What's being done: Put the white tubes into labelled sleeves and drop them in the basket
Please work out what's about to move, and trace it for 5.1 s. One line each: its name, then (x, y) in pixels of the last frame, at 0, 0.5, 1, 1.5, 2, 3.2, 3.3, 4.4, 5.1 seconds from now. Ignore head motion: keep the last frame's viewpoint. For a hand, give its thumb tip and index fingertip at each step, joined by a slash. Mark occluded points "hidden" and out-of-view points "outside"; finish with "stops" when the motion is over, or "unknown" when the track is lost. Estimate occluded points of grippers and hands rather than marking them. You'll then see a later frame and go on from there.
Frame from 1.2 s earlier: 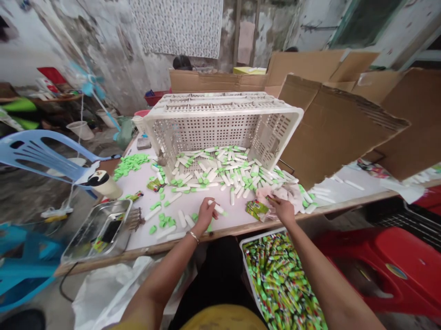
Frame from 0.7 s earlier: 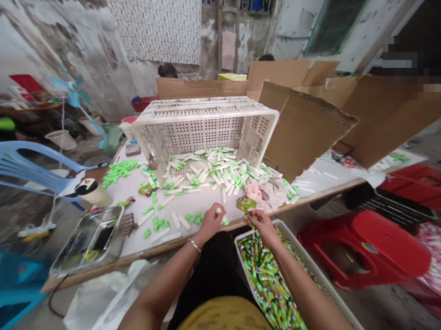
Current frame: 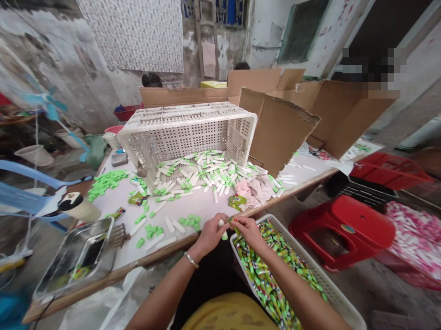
white tube with green cap: (223, 228) (217, 210) (220, 230) (218, 230) (214, 215) (252, 243) hidden hidden hidden
green printed label sleeve: (232, 223) (233, 220) (236, 225) (232, 228) (231, 224) (254, 246) hidden hidden hidden
green printed label sleeve: hidden hidden hidden hidden hidden hidden hidden (243, 198) (253, 198)
left hand: (229, 224)/(229, 220) (210, 203)/(214, 203) (230, 223)/(236, 223) (222, 219)/(223, 222) (207, 204)/(208, 205) (225, 216)/(226, 219) (218, 205)/(217, 205) (204, 215)/(207, 212) (212, 214)/(215, 210)
right hand: (231, 222)/(231, 229) (231, 223)/(230, 225) (233, 224)/(231, 224) (233, 227)/(235, 234) (228, 228)/(226, 224) (255, 248)/(254, 243) (272, 251)/(271, 240) (241, 196)/(242, 198) (247, 196)/(248, 198)

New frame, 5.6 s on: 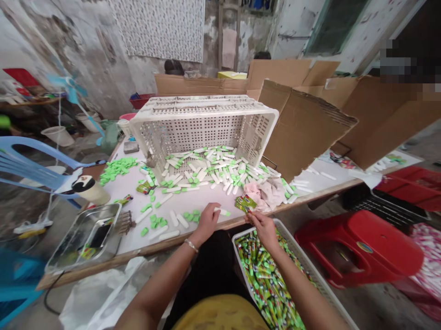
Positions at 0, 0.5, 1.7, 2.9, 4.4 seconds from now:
white tube with green cap: (222, 212) (224, 209) (230, 222) hidden hidden
green printed label sleeve: (249, 214) (240, 220) (236, 226) hidden hidden
green printed label sleeve: hidden hidden hidden (249, 200) (247, 221)
left hand: (218, 211)/(221, 207) (216, 205)/(219, 201) (232, 222)/(233, 218) (180, 197)/(182, 196) (218, 204)/(220, 201)
right hand: (248, 215)/(245, 218) (239, 225)/(236, 224) (236, 229)/(233, 223) (249, 197)/(250, 198) (248, 219)/(246, 226)

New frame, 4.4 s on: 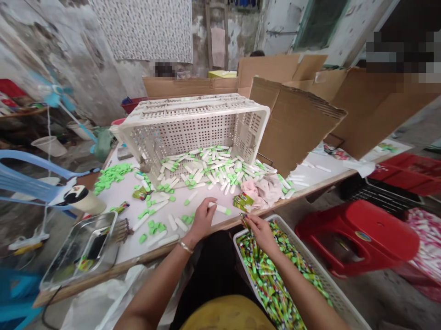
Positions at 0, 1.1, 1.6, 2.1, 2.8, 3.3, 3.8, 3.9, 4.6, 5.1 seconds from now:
white tube with green cap: (220, 208) (223, 217) (229, 222) (236, 229) hidden hidden hidden hidden hidden hidden
green printed label sleeve: (245, 220) (238, 226) (237, 229) (239, 232) hidden hidden hidden hidden hidden hidden
white tube with green cap: (191, 197) (191, 197) (191, 197) (191, 197) (190, 192) (198, 196) (214, 202) (216, 201) (225, 219) (235, 234)
green printed label sleeve: hidden hidden hidden hidden hidden (251, 196) (243, 207) (240, 214) (233, 222) (241, 235)
left hand: (214, 206)/(217, 202) (219, 212)/(223, 208) (228, 218)/(230, 216) (238, 229)/(239, 224) (193, 198)/(194, 194) (201, 201)/(201, 192) (211, 197)/(211, 193) (212, 196)/(211, 192) (227, 215)/(227, 215) (218, 218)/(219, 215)
right hand: (245, 218)/(244, 226) (236, 228)/(232, 230) (232, 226)/(233, 227) (238, 233)/(234, 227) (248, 199)/(250, 196) (250, 195)/(249, 196) (243, 208)/(239, 208) (240, 215)/(235, 215) (230, 223)/(228, 219) (240, 239)/(240, 234)

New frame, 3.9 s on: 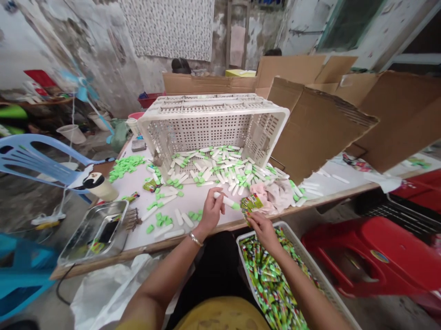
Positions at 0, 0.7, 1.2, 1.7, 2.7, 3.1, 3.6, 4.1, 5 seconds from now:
white tube with green cap: (227, 201) (234, 220) (242, 236) hidden hidden hidden hidden hidden hidden
green printed label sleeve: (249, 216) (241, 224) (247, 238) hidden hidden hidden hidden hidden hidden
white tube with green cap: hidden hidden hidden (168, 192) (225, 204) (233, 212) (235, 217) (233, 221) (235, 227)
green printed label sleeve: hidden hidden hidden (261, 203) (250, 219) (247, 224) (245, 226) (239, 226) (237, 228)
left hand: (222, 196)/(222, 191) (235, 216)/(236, 216) (225, 218)/(226, 215) (171, 196)/(173, 195) (222, 197)/(221, 194) (231, 203)/(228, 198) (230, 211)/(231, 211) (232, 219)/(232, 222) (239, 231)/(238, 226)
right hand: (248, 217)/(243, 217) (237, 224)/(236, 220) (247, 242)/(246, 237) (262, 205)/(262, 204) (250, 217)/(246, 216) (247, 222)/(242, 219) (240, 228)/(240, 221) (240, 224)/(239, 225) (241, 226)/(239, 228)

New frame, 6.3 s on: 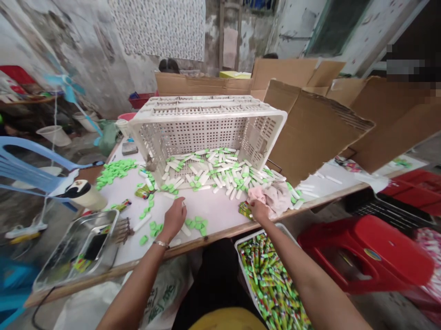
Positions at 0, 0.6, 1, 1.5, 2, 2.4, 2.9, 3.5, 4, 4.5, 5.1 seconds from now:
white tube with green cap: (183, 204) (212, 223) (219, 225) (227, 255) (223, 250) (220, 226) (224, 232) (228, 236) (238, 237) hidden hidden
green printed label sleeve: hidden (260, 203) (256, 228) (240, 236) (238, 238) (241, 236) (239, 236) (240, 237) (242, 236) hidden hidden
left hand: (183, 207)/(184, 198) (213, 222)/(215, 216) (219, 224)/(223, 218) (236, 234)/(236, 236) (230, 234)/(229, 232) (215, 213)/(217, 210) (222, 217)/(224, 215) (223, 224)/(225, 226) (233, 228)/(235, 229) (203, 215)/(205, 217) (166, 199)/(169, 199)

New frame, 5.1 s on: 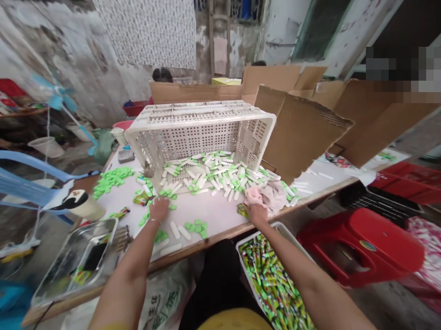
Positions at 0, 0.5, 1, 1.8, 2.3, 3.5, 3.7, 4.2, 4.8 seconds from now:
white tube with green cap: (157, 201) (183, 206) (216, 218) (223, 220) (226, 227) hidden hidden hidden hidden
green printed label sleeve: hidden (251, 209) (262, 201) (245, 230) (241, 236) hidden hidden hidden hidden
left hand: (165, 204)/(168, 204) (182, 209)/(182, 208) (215, 219)/(216, 217) (216, 216)/(216, 212) (221, 221)/(223, 217) (200, 221)/(202, 222) (195, 201)/(195, 202) (204, 185)/(205, 180) (197, 208)/(194, 203)
right hand: (247, 207)/(251, 209) (250, 204)/(253, 203) (260, 204)/(258, 199) (245, 233)/(246, 242) (236, 241)/(234, 238) (282, 271)/(279, 260) (270, 231)/(269, 231) (248, 208)/(253, 207) (255, 205)/(251, 202)

